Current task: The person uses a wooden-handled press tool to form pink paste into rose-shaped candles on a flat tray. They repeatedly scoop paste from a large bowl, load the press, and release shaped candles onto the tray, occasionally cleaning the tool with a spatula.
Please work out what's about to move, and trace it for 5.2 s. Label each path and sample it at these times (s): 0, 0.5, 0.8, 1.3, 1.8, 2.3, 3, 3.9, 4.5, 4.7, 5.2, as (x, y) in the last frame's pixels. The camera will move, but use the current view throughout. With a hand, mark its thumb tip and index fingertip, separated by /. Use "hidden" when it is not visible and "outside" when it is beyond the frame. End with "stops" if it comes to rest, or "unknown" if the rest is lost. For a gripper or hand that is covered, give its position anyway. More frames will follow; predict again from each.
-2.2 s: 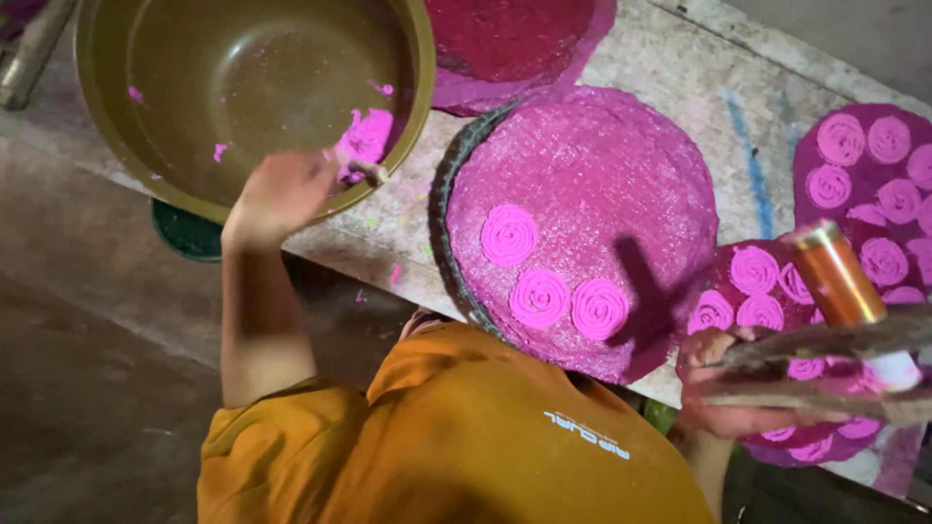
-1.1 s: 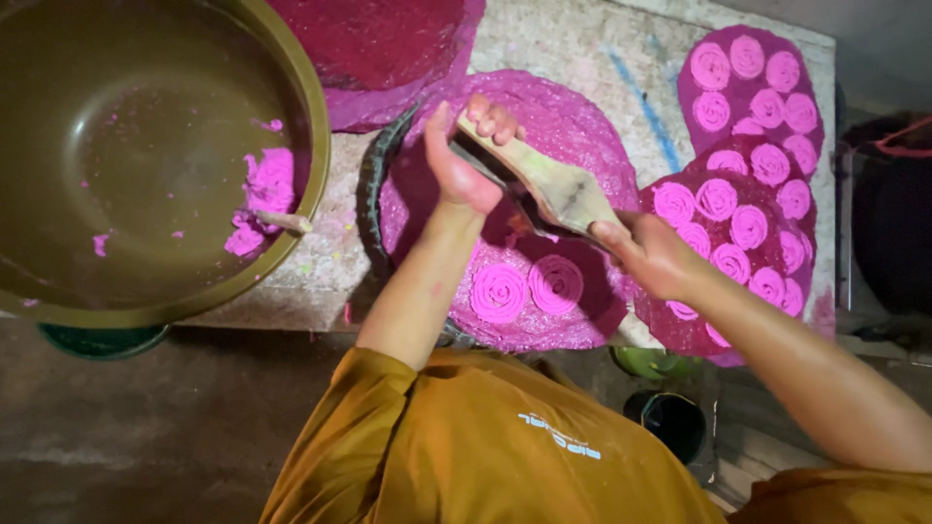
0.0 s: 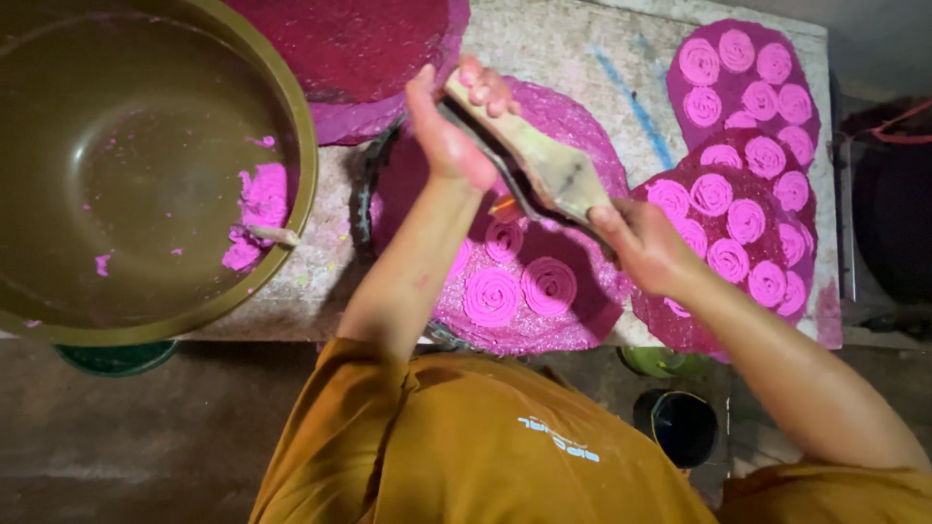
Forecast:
wooden press with copper nozzle: (546, 178) (583, 168) (543, 167) (552, 159) (644, 205) (706, 258) (709, 253) (283, 497) outside outside outside
wooden-handled spatula: (272, 234) (272, 234) (272, 234) (272, 234) (272, 234) (272, 234) (272, 234) (272, 234) (250, 248) (260, 223) (272, 184)
left hand: (428, 64)/(464, 87) (473, 59)/(506, 82) (420, 43)/(458, 70) (483, 204)/(469, 154) (504, 265)/(516, 233) (495, 270)/(503, 265) (530, 254)/(517, 219) (284, 443)/(281, 452) outside/(5, 284) outside outside
right hand: (597, 210)/(598, 233) (634, 200)/(636, 225) (596, 200)/(594, 227) (604, 198)/(589, 215) (684, 270)/(626, 268) (726, 329)/(672, 312) (738, 329)/(676, 299) (433, 521)/(453, 461) (178, 278)/(187, 241) (218, 255)/(217, 235) (226, 207)/(228, 196)

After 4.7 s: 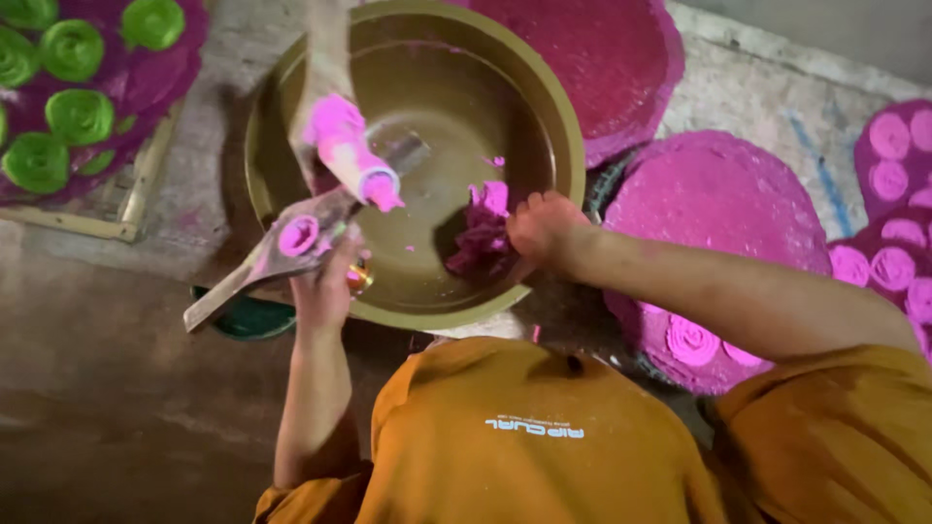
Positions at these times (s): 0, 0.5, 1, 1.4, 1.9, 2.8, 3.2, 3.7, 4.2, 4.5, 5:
wooden press with copper nozzle: (320, 211) (290, 230) (275, 223) (362, 221) (366, 210) (329, 153) (396, 224) (404, 217) (344, 166) (355, 165) (319, 130)
wooden-handled spatula: (504, 224) (518, 192) (492, 262) (526, 212) (463, 222) (446, 204) (492, 212) (566, 224) (420, 195) (457, 168) (470, 189)
left hand: (352, 230)/(345, 216) (317, 251)/(299, 232) (310, 238)/(279, 220) (392, 233)/(371, 184) (395, 234)/(385, 190) (350, 162)/(316, 110) (429, 258)/(401, 179) (438, 246)/(418, 176) (368, 172)/(328, 129) (384, 172)/(360, 128) (362, 176)/(345, 152)
right hand: (529, 243)/(528, 226) (539, 205)/(537, 196) (499, 272)/(498, 267) (554, 216)/(534, 218) (528, 266)/(478, 234) (469, 238)/(465, 220) (454, 250)/(445, 225) (474, 247)/(450, 219) (459, 245)/(422, 183) (482, 215)/(465, 185) (501, 230)/(485, 196)

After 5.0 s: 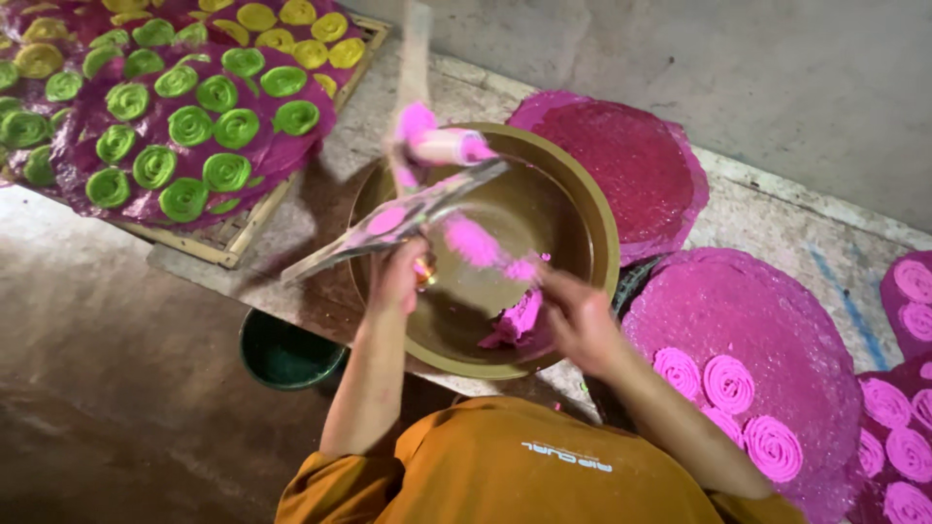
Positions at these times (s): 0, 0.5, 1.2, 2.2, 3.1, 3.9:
wooden press with copper nozzle: (405, 204) (608, 321) (781, 425) (823, 401) (792, 368) (775, 347)
wooden-handled spatula: (517, 268) (555, 275) (603, 285) stops
round tray lined with pink mesh sheets: (740, 376) (740, 376) (740, 376) (682, 350) (779, 306) (779, 306)
left hand: (429, 244)/(419, 223) (560, 372)/(587, 343) (746, 467)/(749, 452) (611, 345)/(583, 313) (721, 277)/(740, 259) (682, 242)/(709, 242)
right hand: (540, 304)/(531, 273) (742, 285)/(715, 201) (876, 482)/(927, 401) (834, 499)/(797, 441) (872, 420)/(802, 448) (849, 399)/(804, 436)

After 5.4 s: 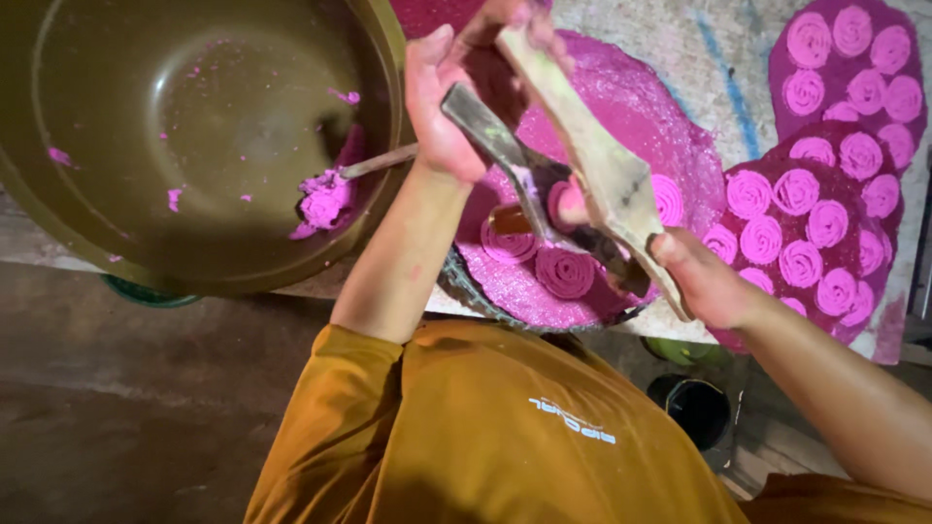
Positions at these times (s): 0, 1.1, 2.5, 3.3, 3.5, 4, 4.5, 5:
wooden press with copper nozzle: (582, 196) (680, 210) (714, 250) (555, 229) (552, 225) (547, 221) (545, 209) (572, 199)
round tray lined with pink mesh sheets: (580, 178) (567, 192) (559, 196) stops
left hand: (440, 48)/(507, 52) (470, 269)/(477, 237) (429, 277)/(423, 221) (421, 112)/(455, 138) (408, 89)/(450, 120) (391, 73)/(441, 110) (392, 60)/(445, 95) (442, 55)/(486, 82)
right hand: (661, 244)/(621, 276) (736, 293)/(651, 242) (751, 342)/(669, 290) (612, 257)/(599, 287) (611, 254)/(595, 271) (608, 253)/(591, 275) (603, 241)/(595, 270) (636, 227)/(628, 250)

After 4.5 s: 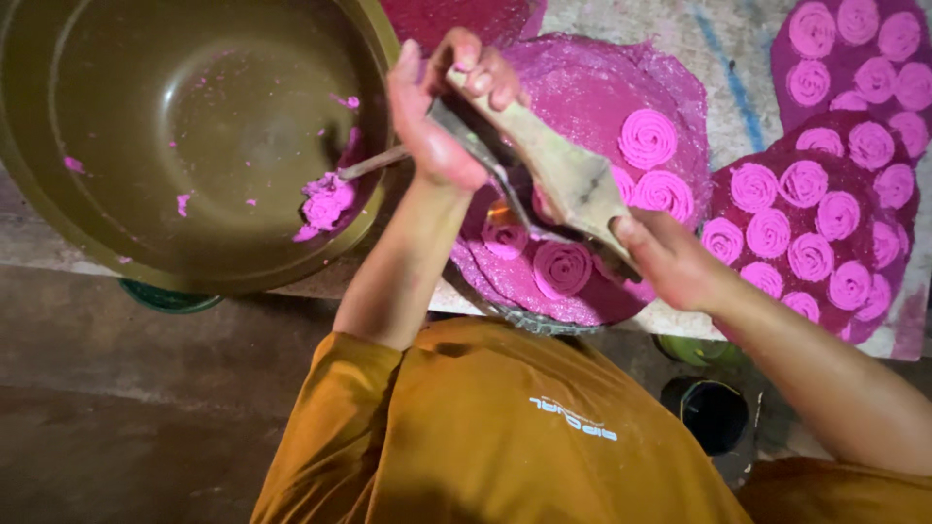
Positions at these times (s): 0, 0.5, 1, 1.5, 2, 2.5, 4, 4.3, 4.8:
wooden press with copper nozzle: (561, 189) (587, 178) (574, 165) (574, 245) (612, 251) (621, 277) (645, 186) (697, 207) (747, 233)
left hand: (405, 43)/(459, 75) (454, 37)/(499, 62) outside/(481, 26) (416, 108)/(469, 134) (502, 66)/(551, 114) (504, 81)/(563, 137) (546, 199)/(551, 170) (538, 205)/(549, 176) (517, 200)/(529, 181)
right hand: (620, 221)/(612, 253) (654, 206)/(645, 232) (633, 191)/(622, 213) (656, 269)/(637, 314) (694, 284)/(635, 307) (706, 317)/(635, 313) (685, 233)/(654, 235) (727, 272)/(673, 250) (762, 299)/(701, 284)

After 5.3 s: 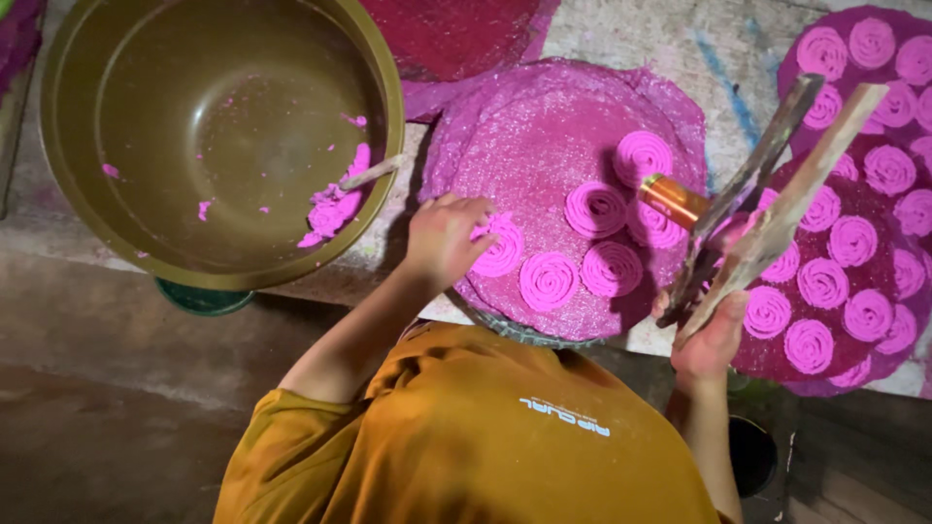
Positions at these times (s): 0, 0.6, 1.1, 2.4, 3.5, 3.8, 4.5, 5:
wooden press with copper nozzle: (735, 230) (743, 238) (748, 242) (623, 183) (575, 142) (540, 142) (545, 150) (542, 120)
left hand: (496, 239)/(489, 215) (497, 226)/(489, 204) (509, 200)/(513, 190) (502, 166)/(498, 99) (438, 30)/(474, 69) (397, 14)/(440, 58) (410, 32)/(446, 72) outside/(450, 26)
right hand: (748, 297)/(694, 274) (750, 307)/(701, 277) (753, 307)/(703, 281) (678, 217)/(634, 247) (635, 166)/(640, 172) (597, 169)/(608, 191) (610, 174)/(614, 199) (594, 149)/(596, 171)

